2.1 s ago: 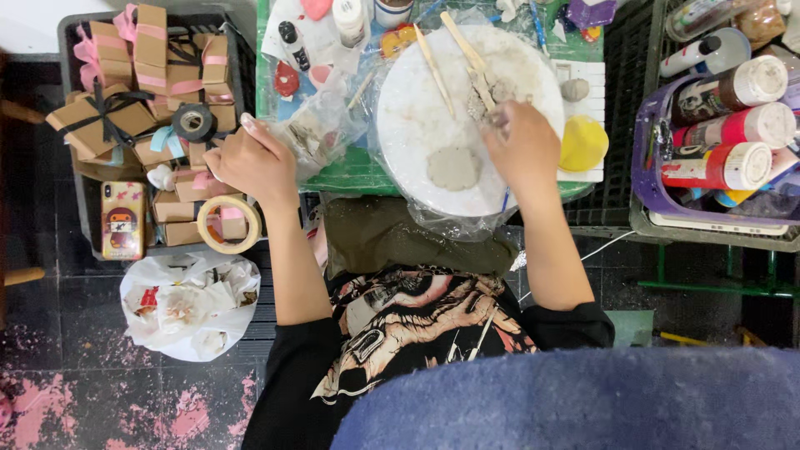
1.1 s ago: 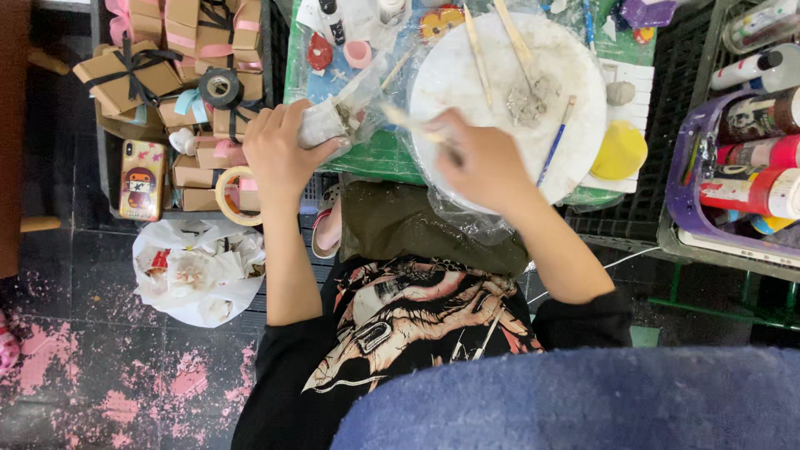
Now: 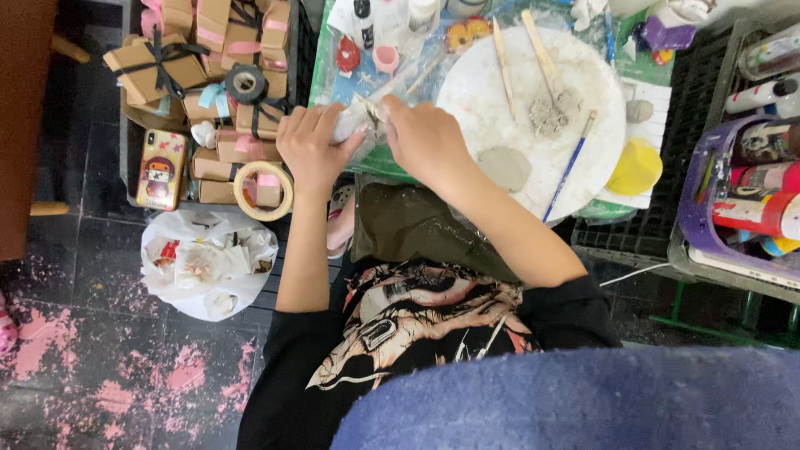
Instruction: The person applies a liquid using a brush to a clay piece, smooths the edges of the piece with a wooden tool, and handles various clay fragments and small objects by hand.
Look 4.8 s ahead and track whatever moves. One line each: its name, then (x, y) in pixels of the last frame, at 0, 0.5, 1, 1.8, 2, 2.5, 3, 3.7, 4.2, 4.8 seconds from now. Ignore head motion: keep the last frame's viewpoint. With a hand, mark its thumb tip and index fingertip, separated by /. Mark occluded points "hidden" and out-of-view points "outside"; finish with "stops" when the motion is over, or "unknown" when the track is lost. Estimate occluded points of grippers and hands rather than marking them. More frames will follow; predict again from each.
wooden clay knife with angled blade: (388, 122) (405, 122) (406, 132) (403, 129) (404, 134) (404, 124) (383, 131) (395, 134) (386, 144) (489, 99)
left hand: (369, 127)/(341, 106) (368, 125)/(342, 105) (373, 110)/(356, 101) (352, 92)/(343, 100) (341, 90)/(334, 99) (329, 99)/(327, 73) (330, 95)/(348, 95) (331, 89)/(334, 95) (329, 90)/(331, 93) (363, 157)/(330, 118)
right hand: (390, 125)/(389, 108) (415, 130)/(419, 116) (413, 139)/(417, 124) (407, 137)/(411, 124) (408, 137)/(410, 120) (409, 127)/(412, 115) (387, 148)/(383, 134) (405, 150)/(407, 135) (405, 170)/(399, 152) (478, 130)/(481, 102)

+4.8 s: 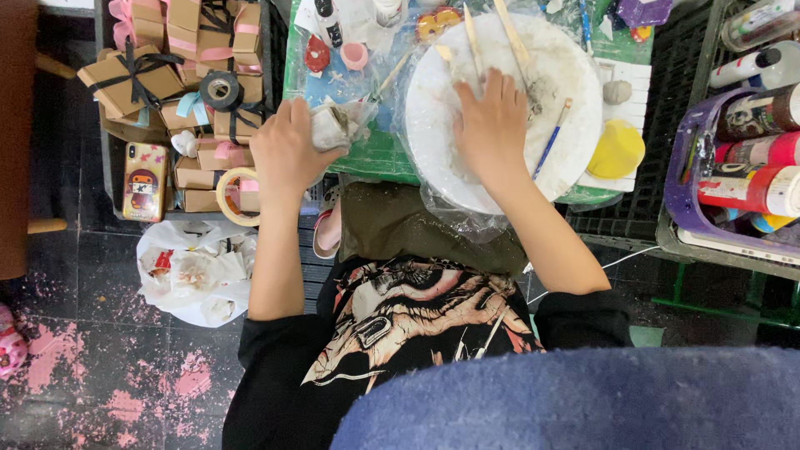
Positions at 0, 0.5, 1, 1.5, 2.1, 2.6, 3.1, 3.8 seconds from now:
clay block in clear plastic bag: (325, 127) (353, 118) (467, 91) (488, 104) (378, 88) (297, 151) (305, 138) (305, 140)
small chunk of gray clay: hidden hidden (500, 72) (534, 74) (577, 91) (549, 92) (560, 97) (550, 98)
left hand: (343, 155)/(304, 118) (377, 128)/(331, 112) (481, 108)/(455, 66) (499, 127)/(491, 87) (392, 114)/(346, 80) (301, 142)/(271, 124) (307, 128)/(279, 113) (298, 124)/(275, 113)
right hand: (455, 118)/(454, 89) (384, 123)/(384, 85) (490, 82)/(496, 56) (538, 76)/(535, 62) (597, 66)/(572, 70) (573, 63)/(556, 90) (546, 94)/(545, 85) (531, 111)/(549, 70)

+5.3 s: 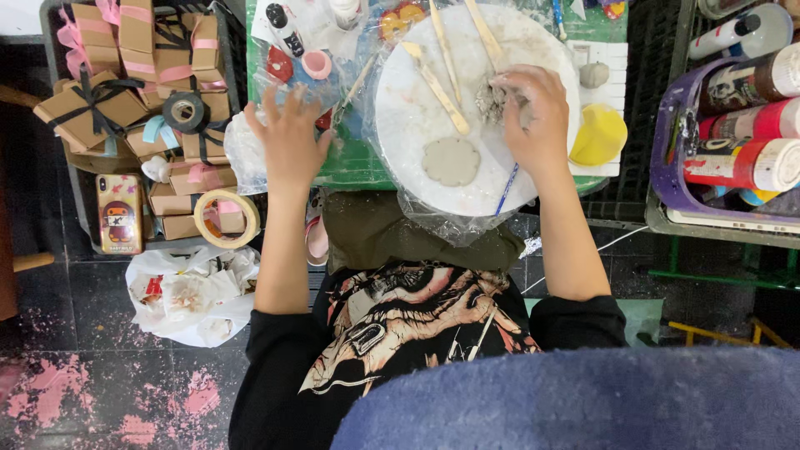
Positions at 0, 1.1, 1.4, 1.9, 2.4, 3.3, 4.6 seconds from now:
small chunk of gray clay: (520, 103) (516, 84) stops
small red triangular fragment: (325, 120) (435, 121) (436, 129) (428, 136) (418, 136) (450, 130) (424, 153)
small green squarish fragment: hidden hidden hidden (326, 119) (377, 162) (467, 153) hidden
left hand: (329, 137)/(318, 101) (328, 130)/(311, 104) (350, 139)/(328, 106) (332, 122)/(318, 113) (391, 152)/(386, 129) (340, 100)/(332, 89) (373, 165)/(373, 162)
right hand: (513, 103)/(497, 83) (451, 100)/(414, 95) (452, 110)/(418, 101) (444, 119)/(414, 112) (440, 110)/(397, 110) (467, 115)/(440, 100) (401, 159)/(396, 145)

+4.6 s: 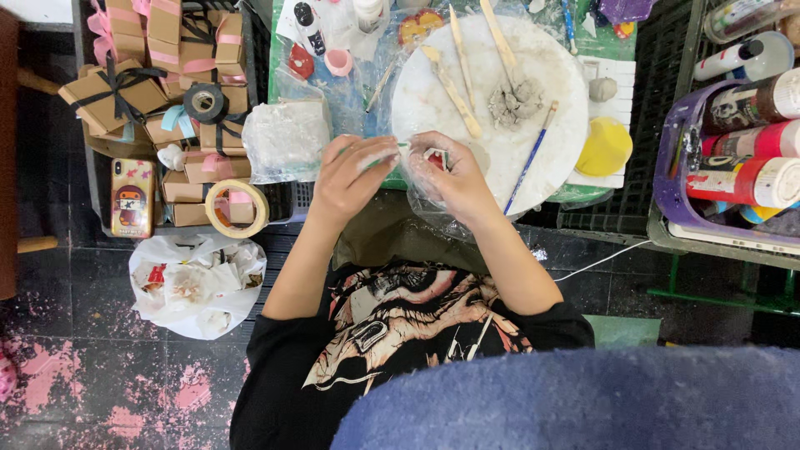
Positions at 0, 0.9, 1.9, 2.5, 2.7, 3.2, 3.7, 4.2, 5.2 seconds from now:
small red triangular fragment: (436, 159) (436, 167) (511, 157) (530, 152) (530, 152) (547, 144) (588, 146) (529, 168) (402, 170)
thin green and white sliver: (401, 145) (404, 157) (479, 141) (498, 132) (498, 129) (514, 119) (561, 128) (503, 162) (511, 155)
green fragment with white edge: hidden hidden (369, 96) (277, 61) (299, 53) (290, 46) (254, 106) (339, 130) (360, 163)
larger red rounded clay piece: (301, 61) (301, 61) (301, 61) (301, 61) (301, 61) (297, 55) (280, 113) (357, 151) (365, 152)
left hand: (389, 163)/(390, 160) (391, 164)/(392, 160) (372, 109)/(363, 93) (293, 67)/(277, 52) (305, 62)/(288, 50) (300, 52)/(284, 48) (270, 110)/(258, 108) (337, 137)/(354, 130) (375, 160)/(357, 154)
right hand: (415, 162)/(410, 148) (414, 166)/(421, 163) (491, 146)/(492, 141) (509, 139)/(511, 134) (510, 137)/(513, 133) (522, 129)/(529, 122) (566, 136)/(567, 130) (507, 160)/(519, 156) (422, 149)/(383, 146)

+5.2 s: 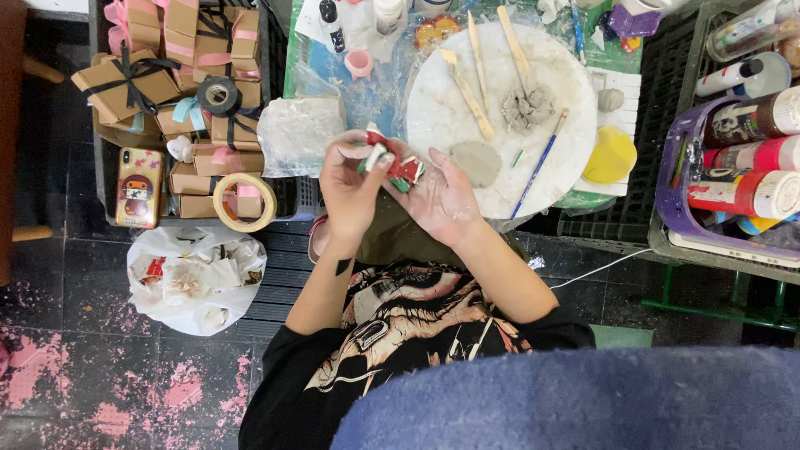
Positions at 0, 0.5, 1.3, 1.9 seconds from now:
small red triangular fragment: (410, 169) (406, 174) (396, 176) (389, 182)
green fragment with white edge: (370, 160) (380, 160) (382, 168) (391, 165)
left hand: (385, 157)/(367, 151) (389, 161)/(373, 154) (377, 179)/(369, 160) (373, 170)/(371, 163)
right hand: (431, 149)/(392, 145) (408, 172)/(389, 154) (404, 161)/(384, 148) (402, 165)/(387, 149)

